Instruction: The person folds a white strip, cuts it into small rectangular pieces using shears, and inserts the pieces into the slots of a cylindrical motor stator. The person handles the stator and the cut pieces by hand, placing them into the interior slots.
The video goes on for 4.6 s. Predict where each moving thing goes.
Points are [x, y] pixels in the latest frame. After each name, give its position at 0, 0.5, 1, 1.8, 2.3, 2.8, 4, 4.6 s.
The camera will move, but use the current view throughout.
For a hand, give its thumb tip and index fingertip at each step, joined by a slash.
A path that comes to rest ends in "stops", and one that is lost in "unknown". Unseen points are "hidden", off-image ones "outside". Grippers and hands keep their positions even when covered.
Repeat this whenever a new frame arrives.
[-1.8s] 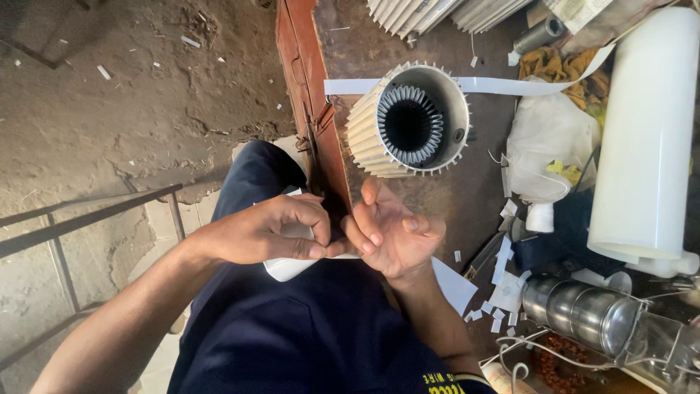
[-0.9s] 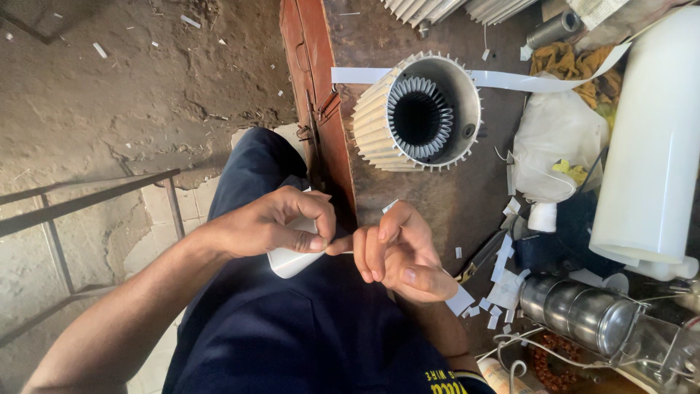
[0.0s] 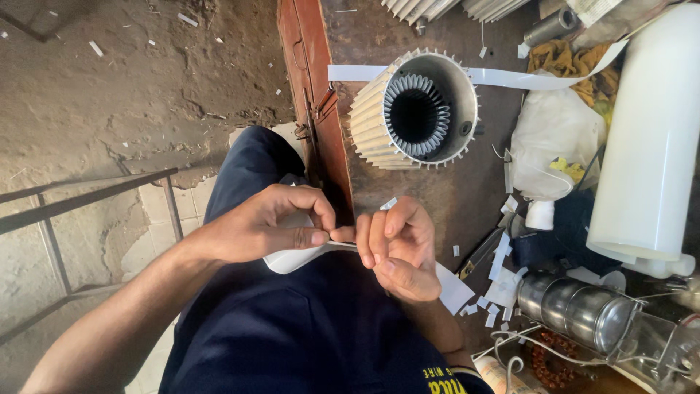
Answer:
wide white insulation strip: [341, 246] [341, 259] [343, 275] [353, 268] [347, 248] [340, 241] [336, 237] [336, 236]
left hand: [326, 242]/[328, 238] [339, 254]/[339, 240] [343, 260]/[347, 246] [349, 255]/[344, 248] [326, 248]/[332, 232] [312, 230]/[318, 225] [316, 226]/[318, 219] [307, 209]/[318, 211]
right hand: [386, 264]/[391, 230] [386, 298]/[393, 273] [370, 318]/[381, 299] [387, 275]/[394, 262] [345, 235]/[340, 231] [331, 233]/[329, 227] [331, 226]/[328, 223] [334, 221]/[331, 217]

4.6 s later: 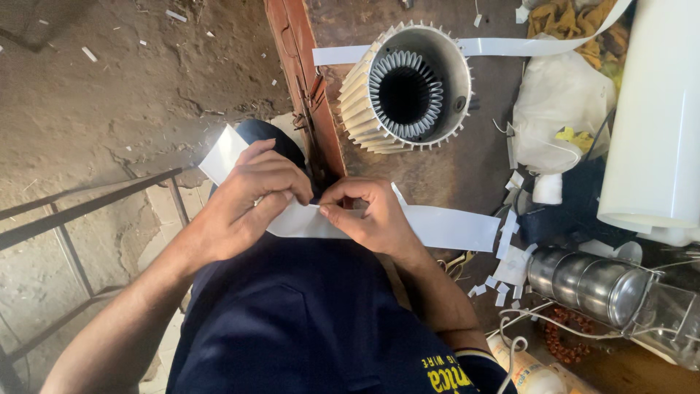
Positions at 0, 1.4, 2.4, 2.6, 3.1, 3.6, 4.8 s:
wide white insulation strip: [326, 225] [322, 224] [318, 224] [315, 226] [314, 226] [311, 229] [303, 222]
left hand: [293, 201]/[304, 201] [308, 215]/[311, 204] [303, 218]/[306, 207] [309, 219]/[311, 208] [308, 218]/[310, 207] [308, 225]/[311, 216] [309, 226]/[313, 215]
right hand: [324, 211]/[321, 206] [324, 213]/[323, 209] [326, 216]/[324, 212] [323, 213]/[321, 211] [325, 215]/[327, 212] [330, 224]/[327, 218] [335, 221]/[330, 218]

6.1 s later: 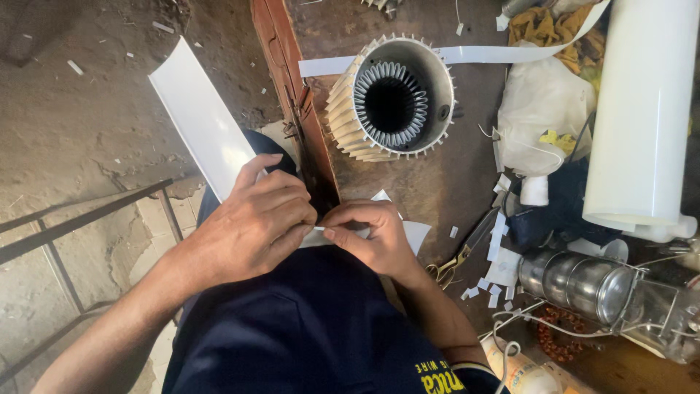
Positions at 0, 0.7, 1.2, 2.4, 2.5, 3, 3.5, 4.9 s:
wide white insulation strip: [262, 199] [242, 179] [245, 175] [249, 176] [245, 178] [251, 172] [253, 166] [241, 167]

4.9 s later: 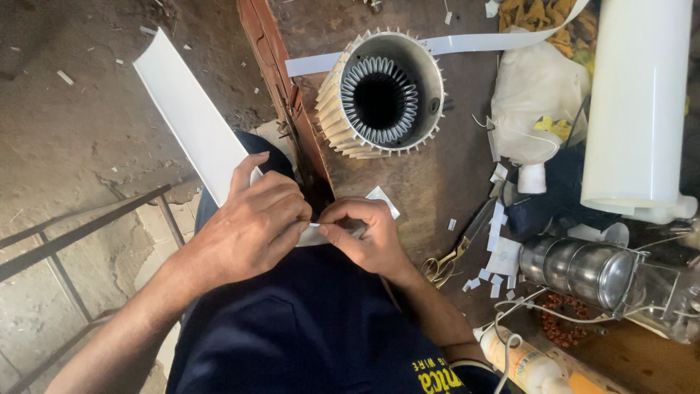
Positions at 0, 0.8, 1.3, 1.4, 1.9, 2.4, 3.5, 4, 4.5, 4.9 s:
wide white insulation strip: [230, 170] [228, 159] [233, 160] [232, 158] [234, 158] [244, 162] [239, 160] [245, 160] [247, 162] [241, 164]
left hand: [305, 226]/[305, 219] [318, 237]/[311, 223] [307, 230]/[307, 220] [310, 235]/[308, 224] [306, 234]/[304, 226] [311, 240]/[308, 231] [306, 234]/[305, 225] [313, 240]/[309, 232] [314, 239]/[312, 229] [307, 233]/[307, 224]

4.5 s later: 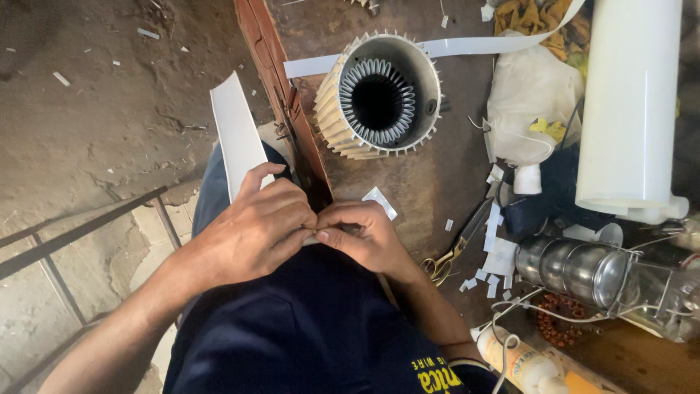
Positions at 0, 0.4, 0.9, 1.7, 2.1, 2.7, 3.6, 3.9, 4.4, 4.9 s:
left hand: [312, 239]/[309, 229] [305, 233]/[305, 224] [306, 235]/[307, 227] [308, 229]/[309, 221] [313, 229]/[315, 222] [312, 230]/[311, 220] [318, 232]/[317, 224] [324, 236]/[324, 227] stops
right hand: [319, 237]/[315, 232] [322, 234]/[319, 230] [324, 233]/[316, 228] [330, 229]/[323, 224] [325, 230]/[323, 223] [333, 233]/[330, 226] [337, 237]/[336, 233] [331, 238]/[330, 234] [341, 236]/[339, 228] [346, 236]/[344, 234]

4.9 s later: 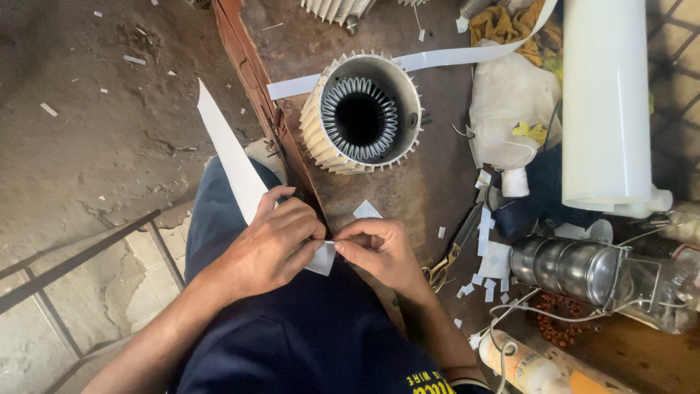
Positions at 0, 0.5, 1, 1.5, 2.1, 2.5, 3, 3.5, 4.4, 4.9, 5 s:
wide white insulation strip: [246, 184] [241, 197] [198, 291] [260, 282] [296, 235] [281, 233] [255, 243] [243, 245] [212, 227] [220, 213] [221, 215]
left hand: [319, 247]/[317, 239] [318, 246]/[317, 241] [167, 278]/[176, 279] [190, 236]/[183, 221] [256, 235]/[255, 221] [252, 249]/[255, 238] [153, 243]/[152, 233] [78, 249]/[79, 240] [174, 237]/[166, 219] [304, 223]/[305, 210] [306, 223]/[306, 211]
right hand: [338, 248]/[337, 245] [334, 246]/[332, 243] [273, 230]/[263, 179] [294, 276]/[288, 268] [293, 249]/[293, 225] [290, 255]/[289, 238] [287, 259]/[282, 248] [283, 259]/[278, 253] [377, 201]/[378, 195] [329, 217]/[322, 207] [329, 215]/[322, 205]

